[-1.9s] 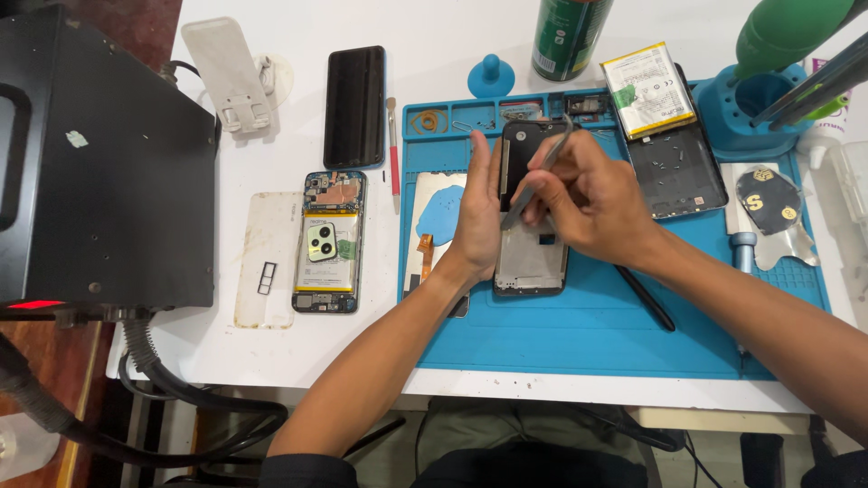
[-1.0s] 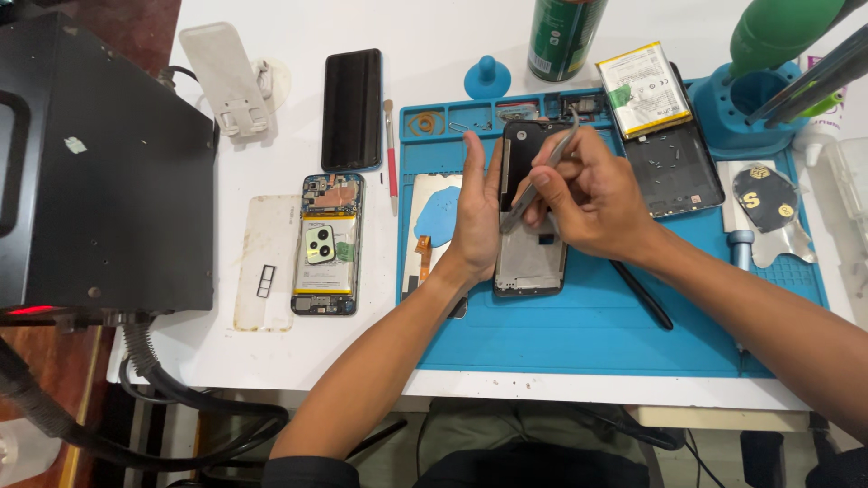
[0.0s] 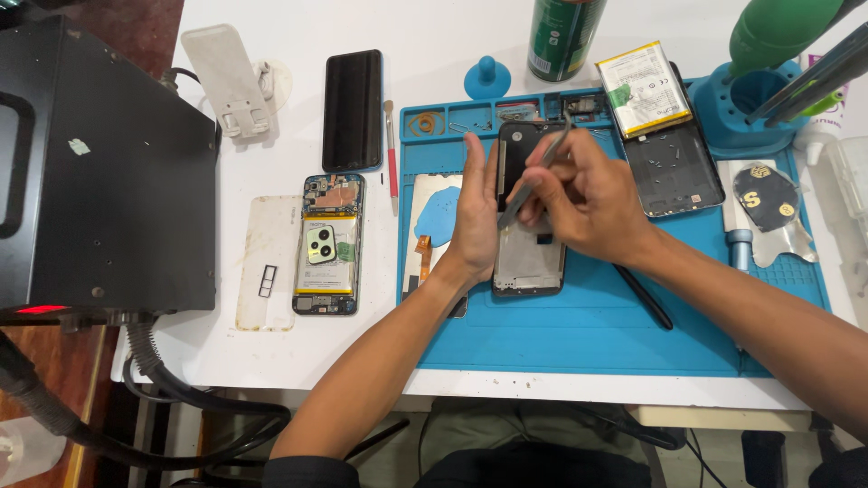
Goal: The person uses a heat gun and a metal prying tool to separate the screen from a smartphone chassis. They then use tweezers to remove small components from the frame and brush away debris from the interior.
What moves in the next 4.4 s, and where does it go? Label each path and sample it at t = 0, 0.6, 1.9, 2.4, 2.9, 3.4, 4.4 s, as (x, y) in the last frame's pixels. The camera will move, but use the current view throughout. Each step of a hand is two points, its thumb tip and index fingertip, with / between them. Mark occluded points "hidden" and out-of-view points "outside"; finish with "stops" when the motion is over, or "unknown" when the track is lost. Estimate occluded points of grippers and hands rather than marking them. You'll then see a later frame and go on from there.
black and silver phone chassis: (529, 214) (529, 215) (528, 211) (528, 202) (502, 180) (495, 171) (518, 190)
curved metal tweezers: (536, 174) (537, 161) (525, 185) (578, 136) (625, 172) (603, 190) (603, 190)
black cleaning brush: (635, 286) (635, 286) (635, 286) (635, 286) (635, 286) (603, 251) (565, 188)
left hand: (464, 139)/(538, 153) (463, 138)/(545, 147) (464, 136)/(542, 145) (450, 132)/(551, 130) (425, 122)/(533, 120) (419, 118)/(525, 110) (452, 125)/(544, 124)
right hand: (529, 178)/(541, 163) (534, 164)/(541, 154) (523, 195)/(532, 179) (576, 134)/(570, 125) (613, 190)/(620, 166) (583, 257)/(610, 241) (588, 196)/(585, 189)

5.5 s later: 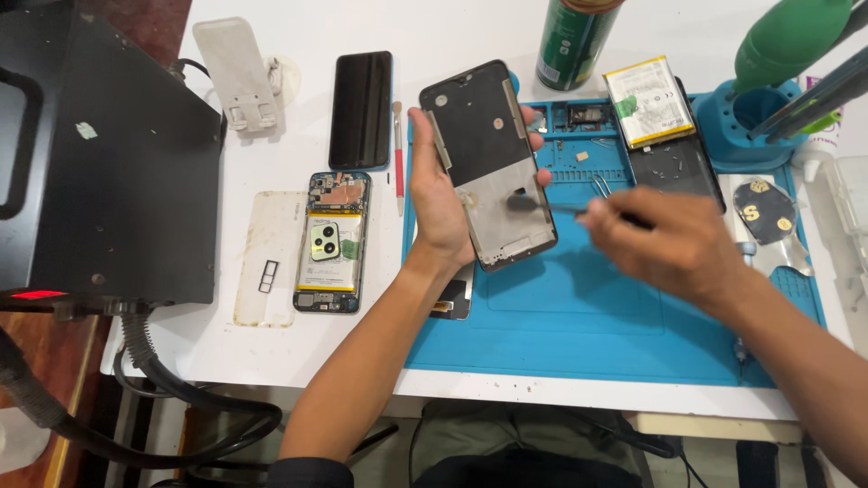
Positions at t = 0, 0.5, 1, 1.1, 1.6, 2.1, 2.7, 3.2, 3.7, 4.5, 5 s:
black and silver phone chassis: (487, 165) (472, 160) (534, 194) (535, 196) (551, 217) (534, 206) (521, 192) (467, 155) (468, 153) (483, 158) (493, 168)
black cleaning brush: (580, 211) (556, 249) (573, 231) (573, 244) (620, 158) (587, 234) (592, 226) (563, 227) (541, 252) (567, 238) (541, 259)
left hand: (407, 108)/(521, 106) (392, 113)/(490, 94) (474, 124)/(526, 76) (477, 128)/(534, 88) (490, 138)/(578, 117) (486, 123)/(560, 97) (464, 115)/(536, 82) (387, 104)/(434, 46) (391, 104)/(444, 52) (411, 108)/(461, 56) (428, 108)/(482, 57)
right hand: (584, 224)/(598, 219) (574, 264)/(573, 252) (584, 236)/(591, 240) (581, 247)/(590, 248) (640, 174)/(648, 171) (601, 245)/(599, 238) (605, 239)/(611, 227) (580, 245)/(586, 230) (572, 266)/(588, 255) (588, 255)/(600, 247) (568, 280)/(575, 267)

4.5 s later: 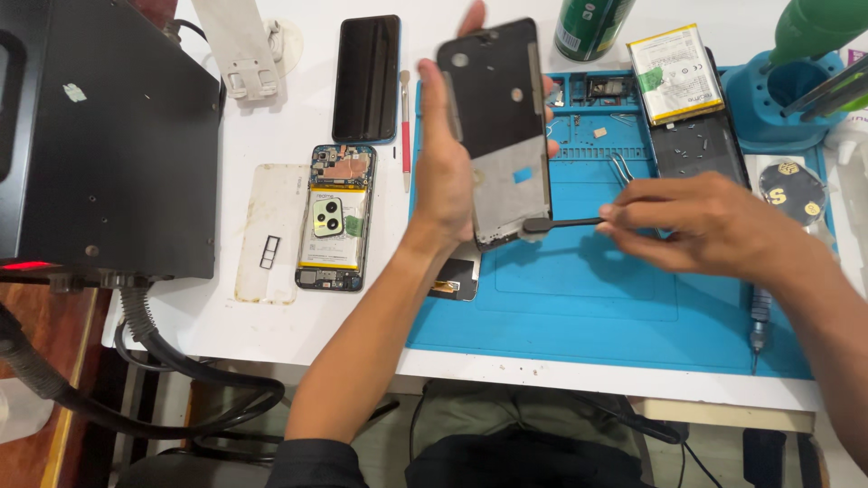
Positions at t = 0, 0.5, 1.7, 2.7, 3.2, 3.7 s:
black and silver phone chassis: (498, 133) (509, 143) (526, 154) (535, 157) (531, 159) (526, 160)
black cleaning brush: (594, 221) (563, 245) (572, 222) (583, 203) (573, 254) (576, 226)
left hand: (422, 74)/(477, 18) (441, 76)/(500, 19) (452, 83)/(510, 27) (465, 81)/(572, 83) (466, 83)/(576, 82) (451, 86)/(543, 63)
right hand: (605, 239)/(618, 232) (581, 265)/(590, 252) (598, 238)/(567, 226) (602, 224)/(578, 196) (587, 272)/(557, 256) (609, 249)/(586, 225)

